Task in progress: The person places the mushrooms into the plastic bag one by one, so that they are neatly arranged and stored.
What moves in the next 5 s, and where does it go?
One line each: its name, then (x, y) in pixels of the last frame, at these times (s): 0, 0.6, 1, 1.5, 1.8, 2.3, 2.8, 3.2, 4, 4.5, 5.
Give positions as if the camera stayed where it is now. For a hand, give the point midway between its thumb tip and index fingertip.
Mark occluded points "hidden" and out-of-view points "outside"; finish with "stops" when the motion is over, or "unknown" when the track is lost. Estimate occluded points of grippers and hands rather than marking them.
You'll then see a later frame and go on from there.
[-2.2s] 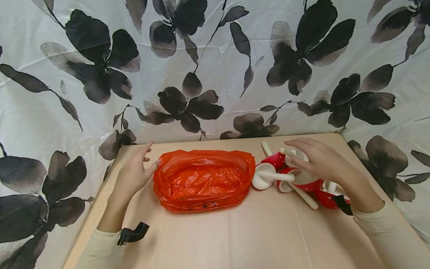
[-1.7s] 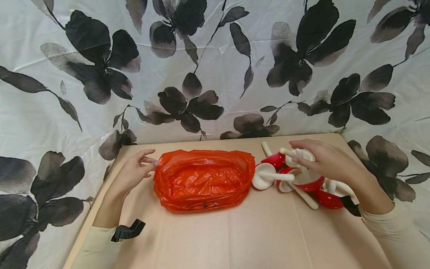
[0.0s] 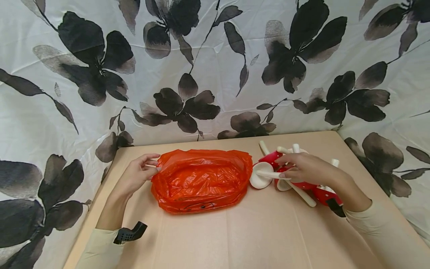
red and white toy mushroom: (265, 176) (264, 175) (265, 179) (266, 177) (265, 177) (266, 168) (261, 164) (252, 161) (242, 157) (229, 158) (214, 163)
right hand: (279, 172) (274, 177) (275, 181) (283, 181) (283, 179) (281, 172) (276, 166) (267, 165) (257, 164) (244, 165) (229, 169)

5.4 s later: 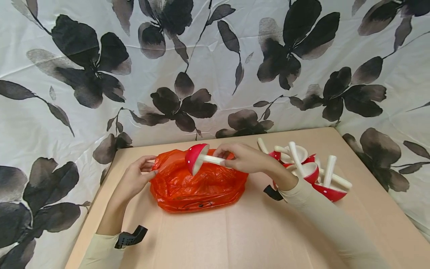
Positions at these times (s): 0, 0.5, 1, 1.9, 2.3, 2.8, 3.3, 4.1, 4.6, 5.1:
red and white toy mushroom: (202, 159) (188, 158) (179, 158) (177, 164) (182, 164) (183, 166) (183, 173) (183, 175) (182, 175) (186, 171)
right hand: (216, 163) (204, 160) (195, 160) (190, 164) (194, 164) (194, 166) (194, 174) (194, 172) (193, 172) (194, 163)

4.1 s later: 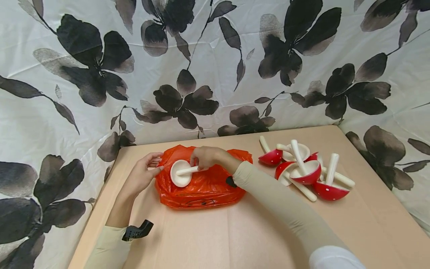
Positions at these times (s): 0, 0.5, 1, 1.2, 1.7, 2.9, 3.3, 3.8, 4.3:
right hand: (194, 170) (193, 170) (194, 161) (198, 158) (213, 151) (262, 154) (275, 153) (288, 149) (295, 148)

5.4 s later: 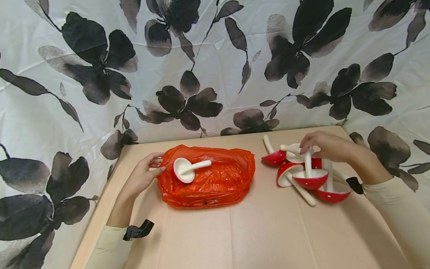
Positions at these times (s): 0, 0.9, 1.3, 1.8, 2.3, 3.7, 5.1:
red and white toy mushroom: (310, 174) (312, 178) (306, 175) (291, 164) (281, 158) (256, 146) (235, 148)
right hand: (307, 159) (313, 163) (311, 160) (303, 155) (294, 154) (272, 151) (251, 155)

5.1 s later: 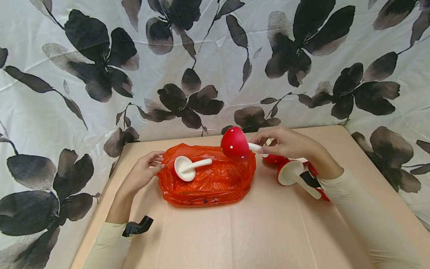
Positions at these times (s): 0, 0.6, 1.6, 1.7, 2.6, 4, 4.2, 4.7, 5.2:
red and white toy mushroom: (239, 144) (222, 146) (203, 165) (202, 165) (202, 175) (189, 183) stops
right hand: (255, 151) (239, 151) (219, 165) (218, 166) (216, 174) (202, 177) (201, 178) stops

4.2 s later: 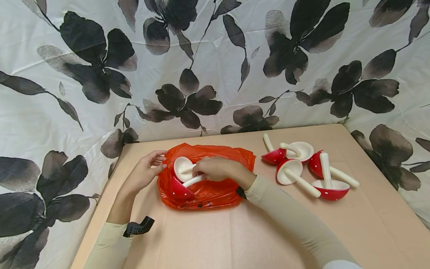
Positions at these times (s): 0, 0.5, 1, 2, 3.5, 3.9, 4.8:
red and white toy mushroom: (298, 151) (298, 151) (298, 151) (298, 151) (298, 151) (298, 151) (294, 161)
right hand: (197, 181) (194, 185) (195, 183) (199, 180) (252, 152) (270, 150) (284, 155)

